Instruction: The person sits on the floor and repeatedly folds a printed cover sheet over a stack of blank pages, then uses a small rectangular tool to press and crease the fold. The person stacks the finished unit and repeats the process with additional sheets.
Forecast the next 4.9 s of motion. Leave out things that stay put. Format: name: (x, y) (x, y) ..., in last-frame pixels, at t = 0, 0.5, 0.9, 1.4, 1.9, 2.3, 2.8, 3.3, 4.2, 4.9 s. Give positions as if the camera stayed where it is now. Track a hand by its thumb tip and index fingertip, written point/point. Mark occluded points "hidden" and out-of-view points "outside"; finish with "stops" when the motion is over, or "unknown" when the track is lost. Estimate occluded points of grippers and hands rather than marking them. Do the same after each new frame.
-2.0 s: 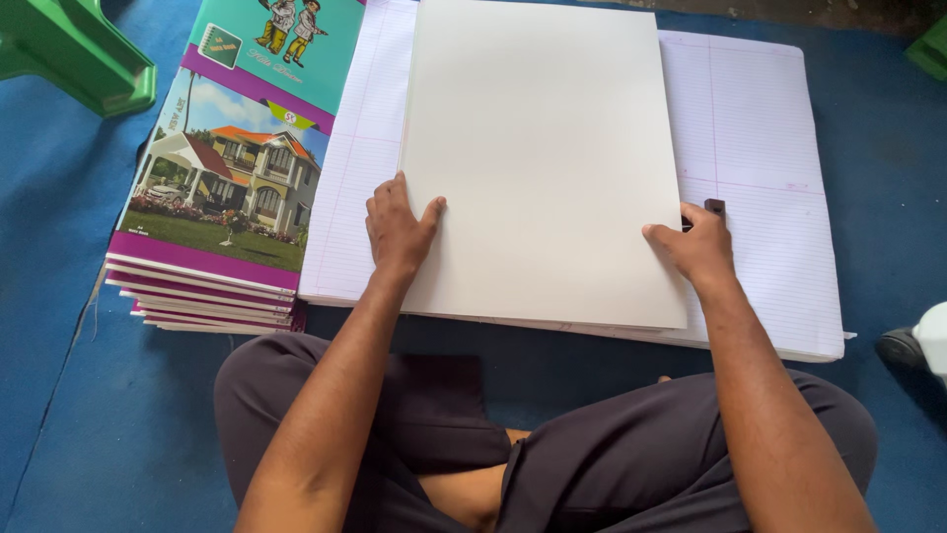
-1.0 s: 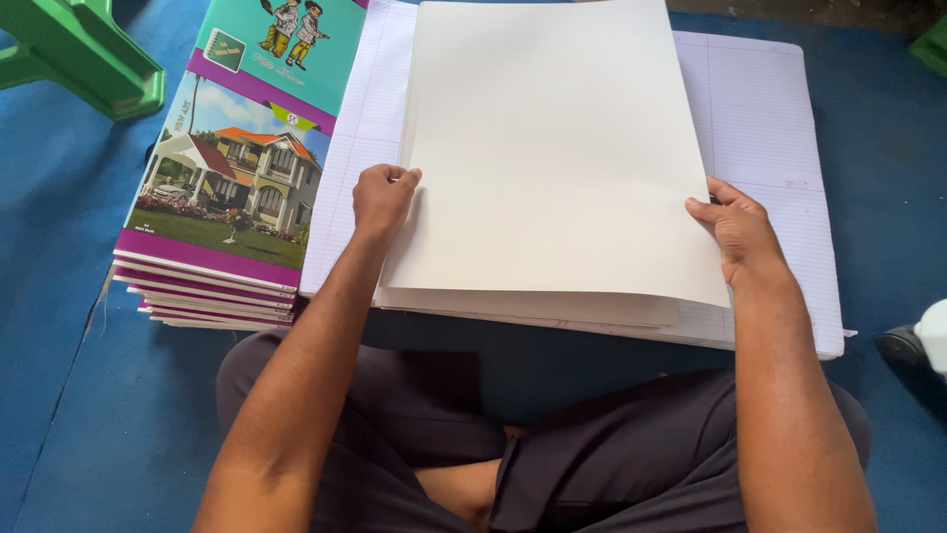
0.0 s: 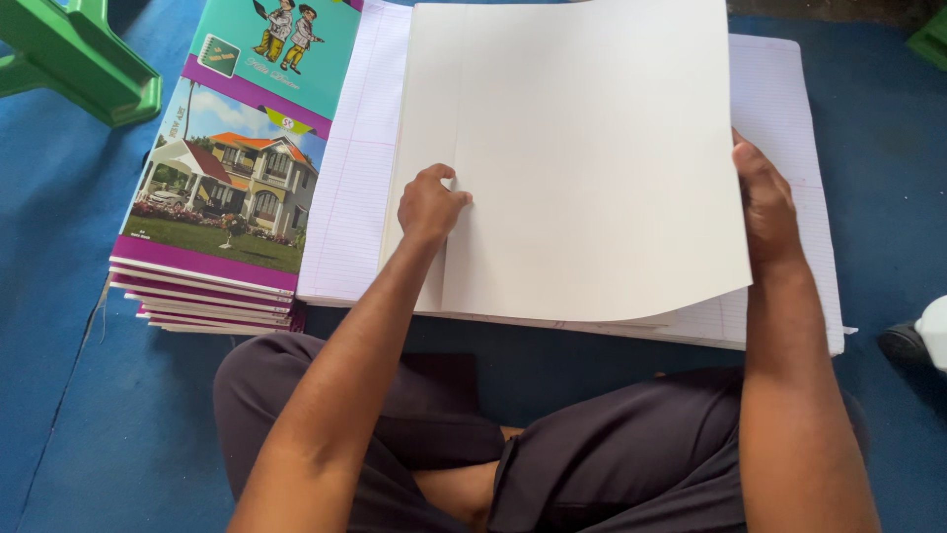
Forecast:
printed cover sheet with white reverse: (589, 163) (601, 160) (616, 158) (627, 153) (613, 145) (614, 147) (609, 153) (610, 151) (604, 164) (608, 164)
left hand: (467, 198)/(449, 178) (474, 193)/(469, 190) (497, 185)/(511, 157) (555, 148)/(531, 175) (565, 126)/(540, 174) (568, 128)/(549, 179) (557, 137)/(550, 172) (557, 142)/(542, 158) (530, 177)/(521, 169) (532, 176)/(527, 170)
right hand: (736, 146)/(702, 112) (716, 156)/(704, 117) (683, 168)/(675, 125) (616, 175)/(609, 141) (579, 196)/(573, 160) (608, 159)/(606, 137) (630, 106)/(646, 67) (621, 127)/(639, 82) (610, 150)/(629, 108) (612, 153)/(632, 111)

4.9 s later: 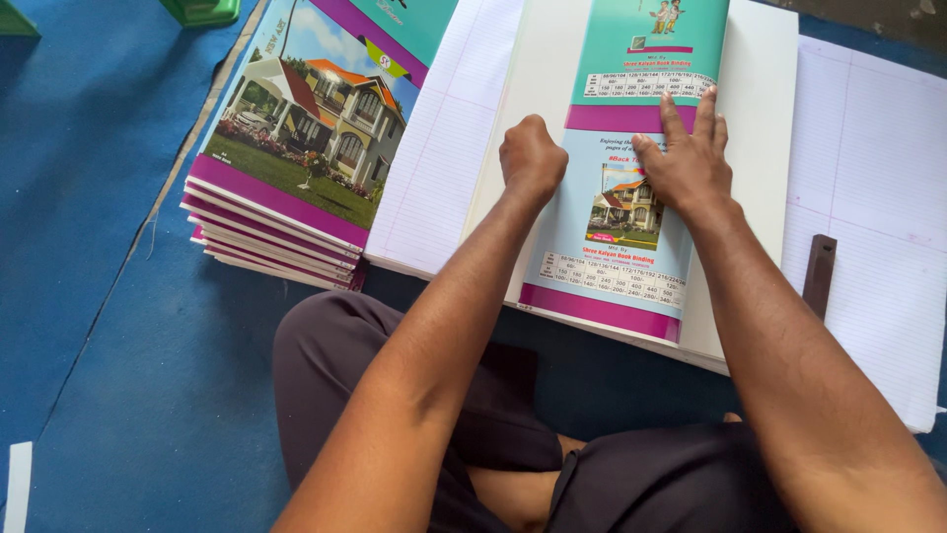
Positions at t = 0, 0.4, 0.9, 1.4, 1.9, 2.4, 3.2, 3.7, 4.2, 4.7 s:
printed cover sheet with white reverse: (629, 151) (628, 153) (622, 160) (612, 164) (604, 156) (608, 152) (599, 147) (592, 142) (595, 149) (599, 157)
dark brown rectangular creasing tool: (818, 280) (818, 280) (818, 280) (818, 280) (818, 280) (818, 280) (818, 280) (831, 265) (895, 177) (700, 199)
left hand: (545, 150)/(542, 144) (549, 147)/(551, 143) (580, 157)/(586, 154) (574, 204)/(575, 168) (568, 199)/(571, 148) (569, 197)/(589, 153) (561, 189)/(585, 140) (550, 172)/(578, 135) (557, 176)/(583, 138) (563, 178)/(584, 149)
right hand: (635, 140)/(666, 97) (633, 145)/(665, 105) (622, 151)/(651, 115) (610, 160)/(637, 126) (602, 157)/(659, 123) (614, 152)/(652, 130) (776, 215)/(797, 210) (757, 272)/(778, 280) (750, 216)/(767, 190) (659, 226)/(638, 203)

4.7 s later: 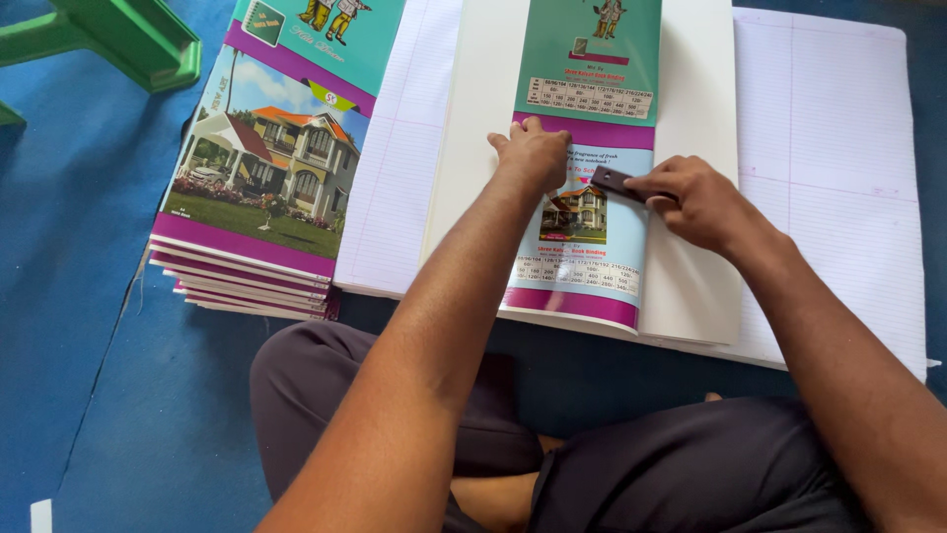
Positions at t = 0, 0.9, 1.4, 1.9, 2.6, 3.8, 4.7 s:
printed cover sheet with white reverse: (583, 145) (581, 142) (582, 152) (577, 163) (576, 172) (579, 165) (589, 142)
dark brown rectangular creasing tool: (639, 190) (644, 144) (644, 98) (637, 64) (641, 15) (654, 22) (655, 105)
left hand: (550, 172)/(567, 140) (555, 171)/(566, 147) (556, 173)/(565, 152) (556, 180)/(561, 160) (556, 190)/(558, 167) (548, 191)/(562, 160) (553, 183)/(569, 134)
right hand: (652, 204)/(628, 185) (649, 159)/(631, 158) (641, 117)/(635, 119) (638, 86)/(634, 83) (637, 34)/(639, 36) (657, 69)/(648, 46) (673, 127)/(650, 105)

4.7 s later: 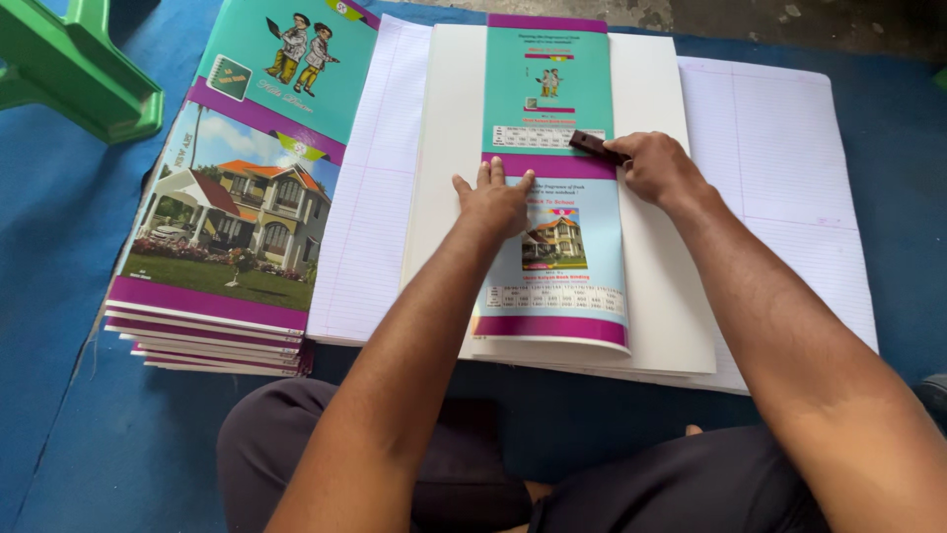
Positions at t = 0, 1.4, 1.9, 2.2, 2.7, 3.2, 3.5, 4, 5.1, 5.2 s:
printed cover sheet with white reverse: (550, 178) (546, 166) (544, 165) (543, 165) (537, 164) (535, 167) (536, 166) (538, 168) stops
dark brown rectangular creasing tool: (607, 152) (602, 261) (599, 303) (600, 325) (600, 331) (638, 271) (705, 243) (712, 263) (717, 276) (717, 276)
left hand: (519, 218)/(532, 170) (514, 202)/(529, 155) (507, 197)/(515, 158) (514, 204)/(506, 168) (515, 208)/(496, 177) (509, 212)/(492, 181) (509, 217)/(494, 184) (512, 219)/(496, 188) stops
right hand: (627, 163)/(605, 143) (625, 265)/(595, 253) (614, 302)/(589, 298) (617, 320)/(591, 315) (614, 323)/(588, 317) (648, 281)/(632, 257) (697, 258)/(699, 232) (704, 272)/(708, 251) (590, 262)/(614, 236) (592, 263)/(611, 235)

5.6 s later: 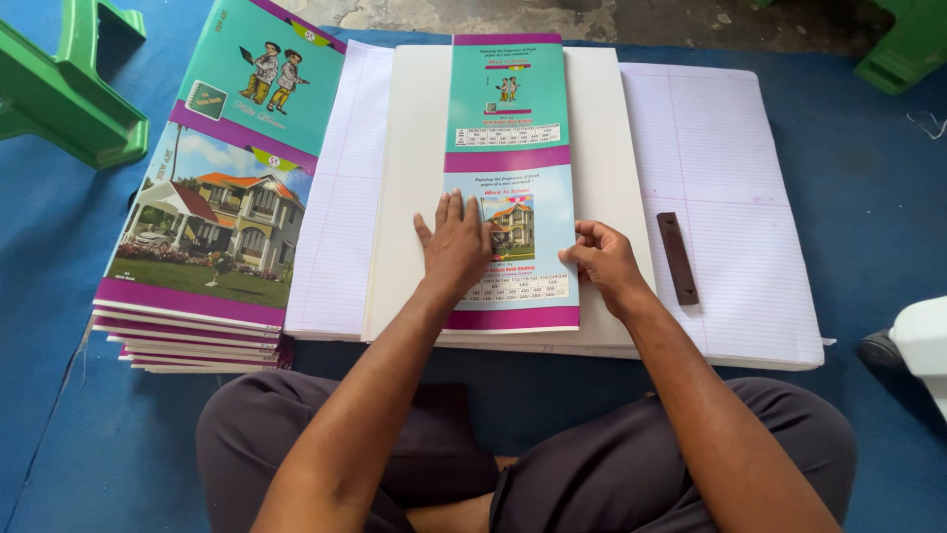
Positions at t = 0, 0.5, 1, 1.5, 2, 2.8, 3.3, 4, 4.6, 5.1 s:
printed cover sheet with white reverse: (511, 175) (502, 163) (488, 155) (422, 170) (357, 149) (226, 177) stops
printed cover sheet with white reverse: (509, 188) (509, 188) (509, 188) (509, 188) (509, 188) (509, 188) (509, 188) (509, 188) (513, 198) (517, 205)
left hand: (487, 223)/(471, 196) (584, 183)/(522, 172) (540, 167)/(504, 150) (434, 130)/(418, 116) (323, 148)/(316, 120) (196, 163)/(180, 121) (190, 179)/(158, 148) (401, 231)/(377, 202) (426, 243)/(386, 212) (405, 212)/(387, 221)
right hand: (562, 251)/(564, 230) (567, 238)/(548, 202) (564, 238)/(560, 200) (601, 247)/(627, 207) (611, 248)/(641, 242) (616, 252)/(642, 244) (616, 255)/(639, 251) (613, 255)/(638, 248) (632, 246)/(649, 228) (641, 238)/(652, 218)

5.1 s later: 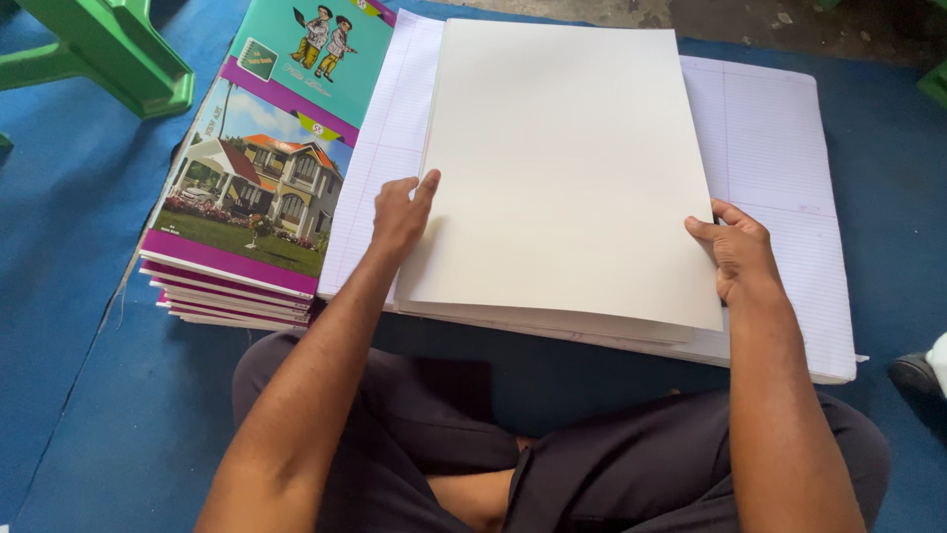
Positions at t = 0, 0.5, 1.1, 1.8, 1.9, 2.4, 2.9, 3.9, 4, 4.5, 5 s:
printed cover sheet with white reverse: (562, 172) (573, 173) (596, 173) (610, 160) (611, 157) (608, 156) (604, 139) (575, 135) (575, 135) (571, 138) (574, 147)
left hand: (438, 175)/(417, 184) (442, 199)/(425, 176) (460, 200)/(449, 188) (483, 200)/(477, 192) (486, 198)/(479, 192) (497, 206)/(513, 179) (523, 150)/(513, 190) (526, 150)/(519, 185) (526, 150)/(519, 186) (521, 153)/(519, 188) (523, 157)/(496, 169)
right hand: (686, 221)/(699, 202) (699, 220)/(705, 200) (753, 189)/(736, 178) (740, 152)/(717, 128) (719, 160)/(707, 126) (632, 182)/(625, 148) (570, 195)/(565, 164) (556, 173)/(558, 146) (568, 154)/(568, 133) (583, 128)/(612, 84) (583, 145)/(612, 100)

